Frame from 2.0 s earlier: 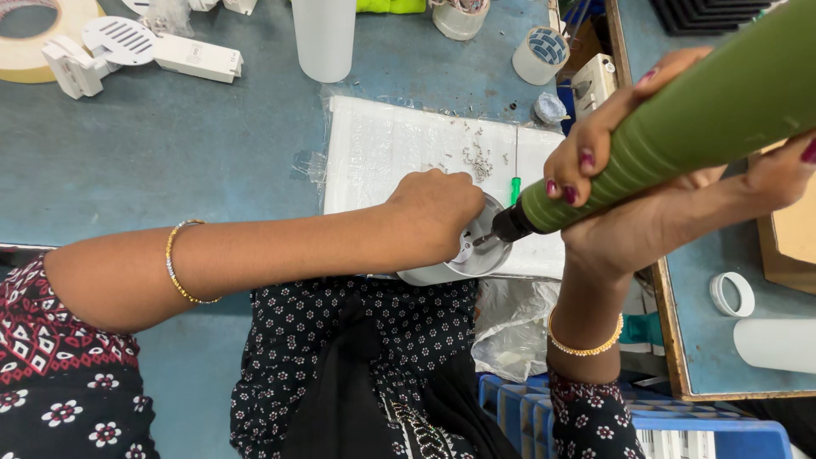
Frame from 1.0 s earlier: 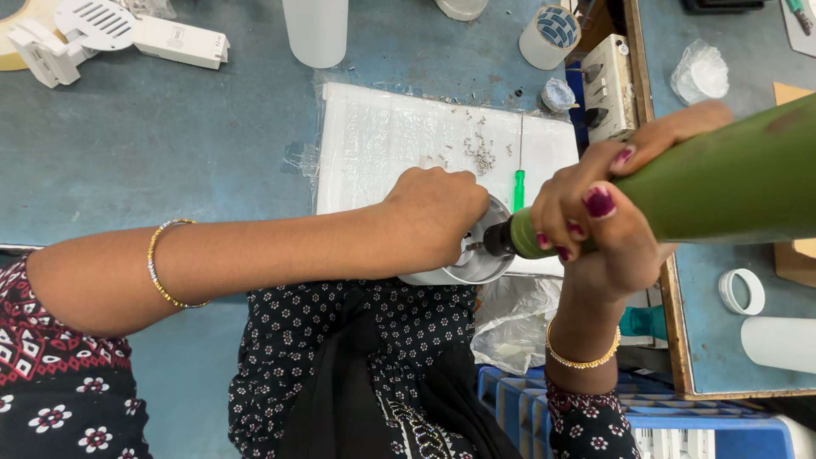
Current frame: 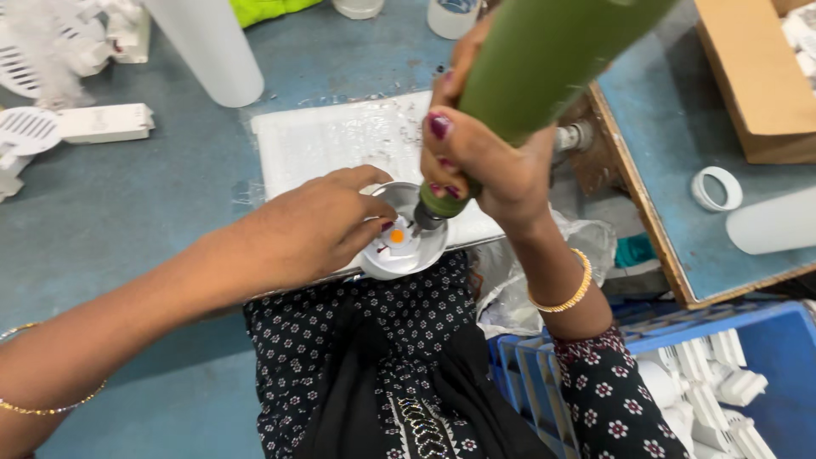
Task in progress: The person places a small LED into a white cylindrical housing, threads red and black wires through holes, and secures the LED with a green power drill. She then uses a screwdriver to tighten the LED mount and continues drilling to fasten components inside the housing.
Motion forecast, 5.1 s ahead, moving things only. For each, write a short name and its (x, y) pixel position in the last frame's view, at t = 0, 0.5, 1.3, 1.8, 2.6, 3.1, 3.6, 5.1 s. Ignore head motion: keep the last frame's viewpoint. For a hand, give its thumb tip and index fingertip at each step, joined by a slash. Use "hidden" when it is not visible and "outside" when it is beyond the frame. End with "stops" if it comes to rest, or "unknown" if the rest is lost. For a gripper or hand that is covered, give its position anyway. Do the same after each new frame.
green power drill: (529, 70) (567, 79) (556, 73) (570, 87) (577, 105) (568, 87) (576, 103) (619, 137)
white cylindrical lamp housing: (400, 233) (415, 249) (409, 238) (417, 243) (414, 235) (405, 225) (412, 234) (414, 226)
left hand: (382, 232)/(391, 223) (383, 260)/(387, 256) (394, 251)/(384, 242) (397, 253)/(414, 223) (404, 221)/(419, 213) (399, 245)/(400, 211) (386, 307)/(402, 243) (405, 283)/(395, 250)
right hand: (444, 119)/(465, 83) (465, 138)/(484, 112) (465, 129)/(482, 98) (482, 137)/(500, 113) (711, 169)/(513, 121) (670, 149)/(498, 109) (712, 154)/(516, 128) (763, 59)/(690, 56)

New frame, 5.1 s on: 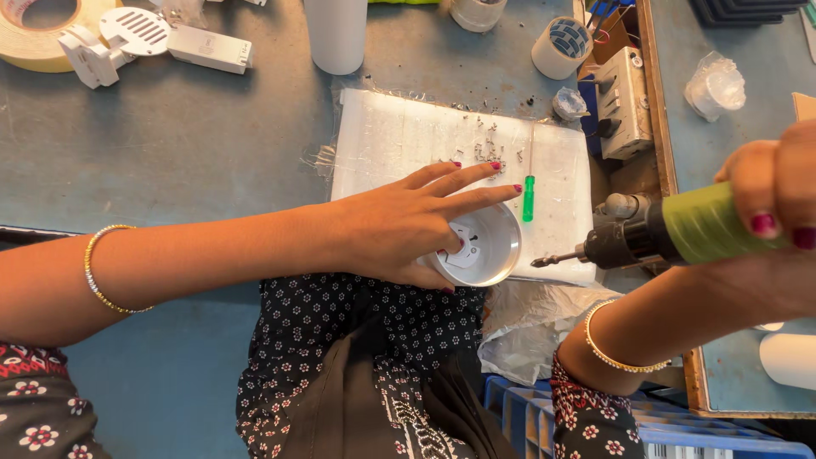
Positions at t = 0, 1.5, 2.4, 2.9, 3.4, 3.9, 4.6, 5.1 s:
green power drill: (708, 226) (708, 169) (689, 191) (681, 182) (677, 182) (681, 218) (716, 212) (674, 171)
white cylindrical lamp housing: (472, 242) (478, 260) (472, 248) (471, 245) (471, 246) (469, 248) (464, 261) (467, 251)
left hand: (445, 294)/(444, 258) (448, 256)/(484, 224) (449, 239)/(459, 224) (453, 246)/(458, 225) (452, 247)/(453, 230) (450, 249)/(449, 230) (469, 233)/(516, 218) (476, 197)/(488, 171)
right hand: outside outside/(716, 147) outside/(644, 183) outside/(637, 180) outside/(627, 179) (577, 201)/(611, 183) (579, 210)/(613, 196) (548, 176)/(575, 162)

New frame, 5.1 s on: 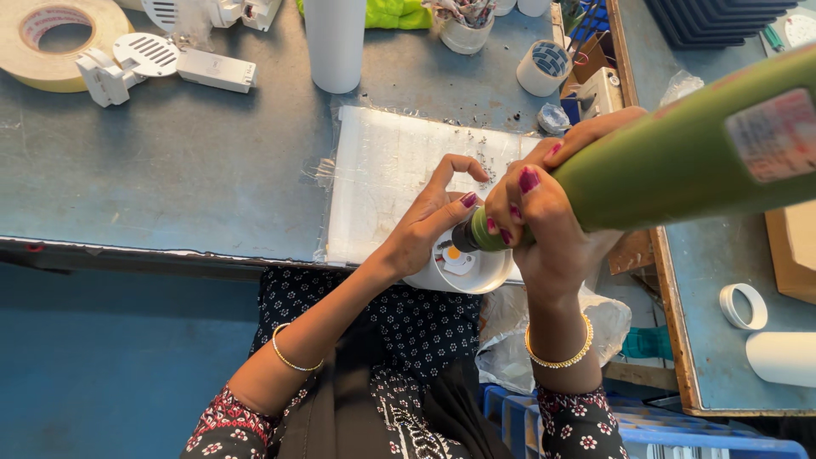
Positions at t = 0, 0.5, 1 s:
green power drill: (644, 168) (640, 163) (612, 168)
right hand: (534, 177)/(557, 163) (540, 179)/(556, 165) (534, 192)/(528, 198)

